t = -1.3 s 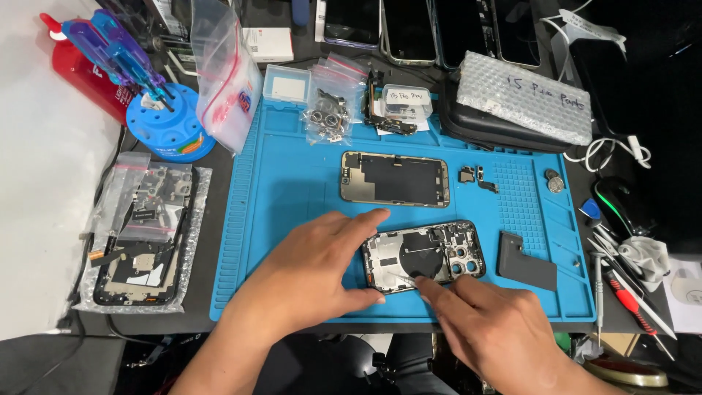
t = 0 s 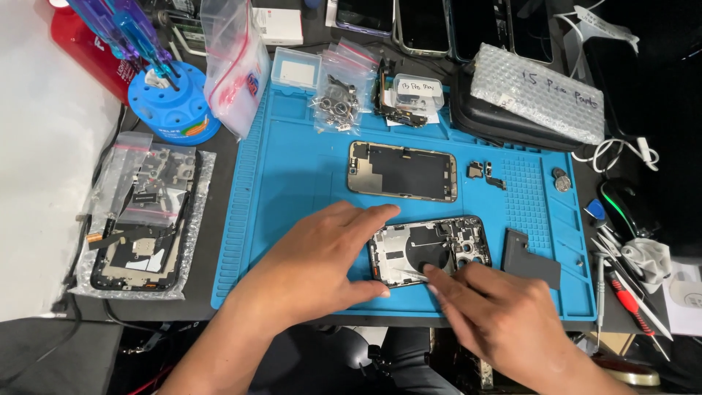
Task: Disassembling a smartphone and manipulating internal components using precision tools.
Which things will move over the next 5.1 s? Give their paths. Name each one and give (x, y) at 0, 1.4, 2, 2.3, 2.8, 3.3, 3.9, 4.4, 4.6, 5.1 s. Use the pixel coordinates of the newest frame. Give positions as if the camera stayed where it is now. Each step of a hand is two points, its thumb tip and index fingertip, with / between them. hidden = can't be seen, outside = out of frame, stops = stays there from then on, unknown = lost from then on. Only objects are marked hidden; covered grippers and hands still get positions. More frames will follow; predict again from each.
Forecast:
right hand: (439, 292)/(429, 267) (446, 287)/(436, 276) (448, 290)/(430, 261) (443, 295)/(433, 275) (444, 295)/(434, 281) (438, 299)/(425, 274) (454, 298)/(436, 277) (448, 298)/(428, 271) (448, 299)/(428, 270) (462, 288)/(430, 262)

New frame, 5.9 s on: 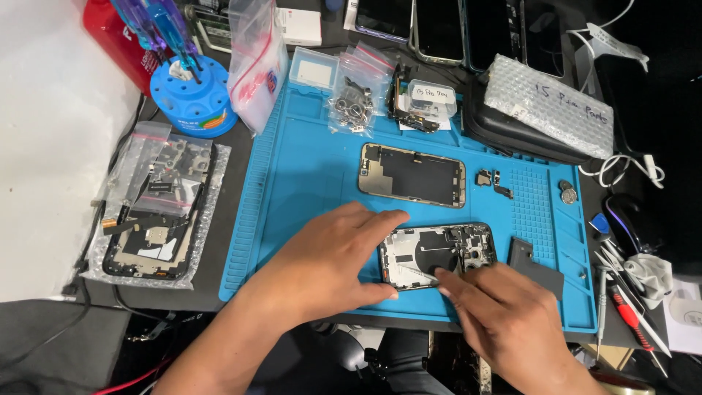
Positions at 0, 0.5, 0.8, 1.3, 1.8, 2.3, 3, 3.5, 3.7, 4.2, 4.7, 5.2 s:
metal tweezers: (433, 279) (436, 283) (454, 282) (433, 284) (445, 287) (469, 294) (478, 350) (479, 352) (486, 345) (531, 343) (488, 361) (497, 358)
left hand: (389, 296)/(404, 216) (389, 298)/(402, 215) (390, 299)/(404, 217) (391, 298)/(405, 219) (389, 296)/(404, 218) (423, 313)/(432, 255) (449, 363)/(439, 351) (443, 346)/(421, 361) (478, 373)/(458, 330) (444, 341)/(433, 325) outside/(450, 359) (476, 375)/(469, 348)
right hand: (449, 296)/(437, 272) (439, 296)/(434, 271) (460, 301)/(449, 271) (442, 296)/(434, 276) (454, 298)/(441, 273) (480, 309)/(470, 290) (487, 361)/(481, 348) (496, 360)/(488, 351) (493, 351)/(487, 332) (543, 348)/(533, 327) (500, 372)/(491, 345) (509, 361)/(498, 339)

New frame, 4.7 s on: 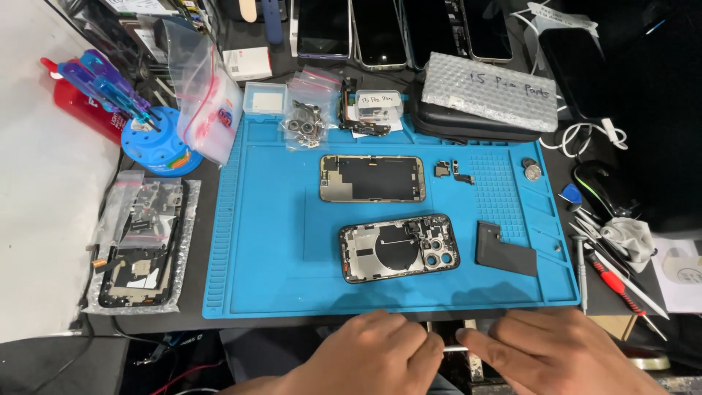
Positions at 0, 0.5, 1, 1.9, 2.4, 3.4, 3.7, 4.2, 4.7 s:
metal tweezers: (462, 349) (468, 345) (480, 366) (494, 271) (444, 259) (418, 254) (413, 254) (401, 255) (401, 251)
left hand: (457, 382)/(427, 352) (451, 365)/(441, 338) (454, 378)/(412, 386) (392, 346)/(416, 345) (225, 209)/(241, 194) (356, 301)/(354, 207) stops
right hand: (475, 359)/(462, 333) (480, 346)/(466, 326) (490, 361)/(494, 347) (508, 284)/(498, 266) (461, 271)/(442, 243) (430, 263)/(409, 249) (431, 261)/(402, 246) (423, 262)/(400, 243) (424, 261)/(404, 242)

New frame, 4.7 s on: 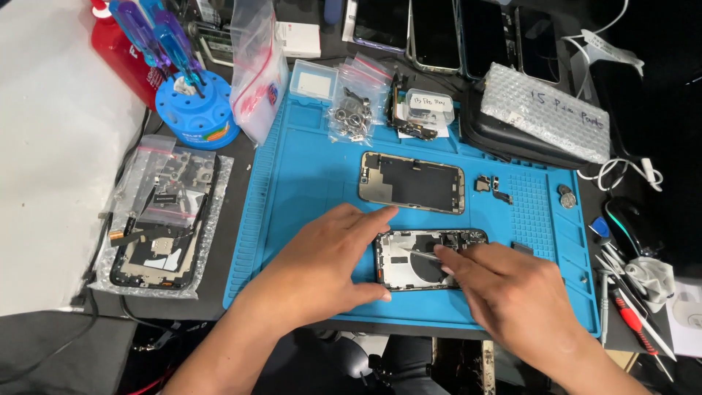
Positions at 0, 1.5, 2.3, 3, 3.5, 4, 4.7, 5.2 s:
right hand: (459, 272)/(442, 249) (451, 269)/(444, 256) (443, 278)/(439, 255) (440, 273)/(434, 261) stops

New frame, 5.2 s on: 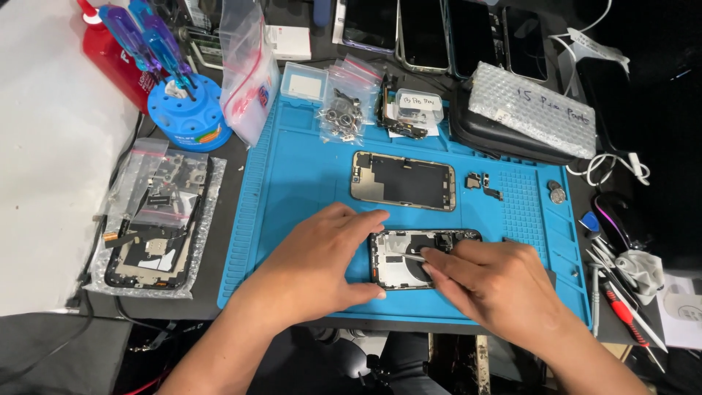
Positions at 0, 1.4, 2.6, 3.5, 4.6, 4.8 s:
metal tweezers: (424, 260) (429, 259) (419, 255) (420, 255) (451, 317) (449, 322)
left hand: (377, 297)/(386, 213) (379, 298)/(386, 216) (379, 297)/(386, 216) (379, 297)/(385, 215) (404, 310)/(402, 319) (388, 319)/(393, 322)
right hand: (433, 269)/(425, 254) (433, 266)/(428, 252) (432, 268)/(424, 252) (433, 269)/(423, 254) (467, 326)/(447, 316) (465, 331)/(448, 321)

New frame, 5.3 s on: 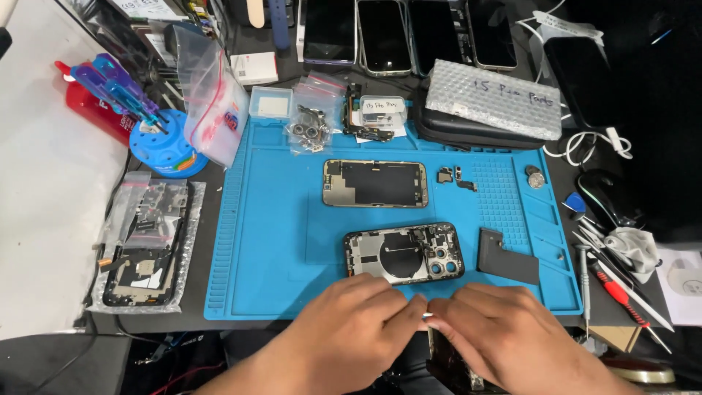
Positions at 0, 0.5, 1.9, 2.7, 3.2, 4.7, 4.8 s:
open phone back housing: (404, 255) (404, 255) (404, 255) (412, 256) (464, 214) (407, 267) (408, 267)
metal tweezers: (430, 315) (440, 312) (470, 274) (506, 296) (533, 257) (428, 255) (426, 255)
left hand: (420, 326)/(415, 305) (386, 308)/(386, 285) (209, 191)/(216, 185) (393, 298)/(382, 222) (447, 299)/(400, 186) (371, 309)/(384, 224) (370, 308)/(383, 224)
right hand: (435, 324)/(439, 322) (455, 321)/(445, 306) (476, 288)/(464, 268) (468, 300)/(477, 310) (483, 249)/(470, 259) (454, 262)/(426, 248) (450, 263)/(424, 248)

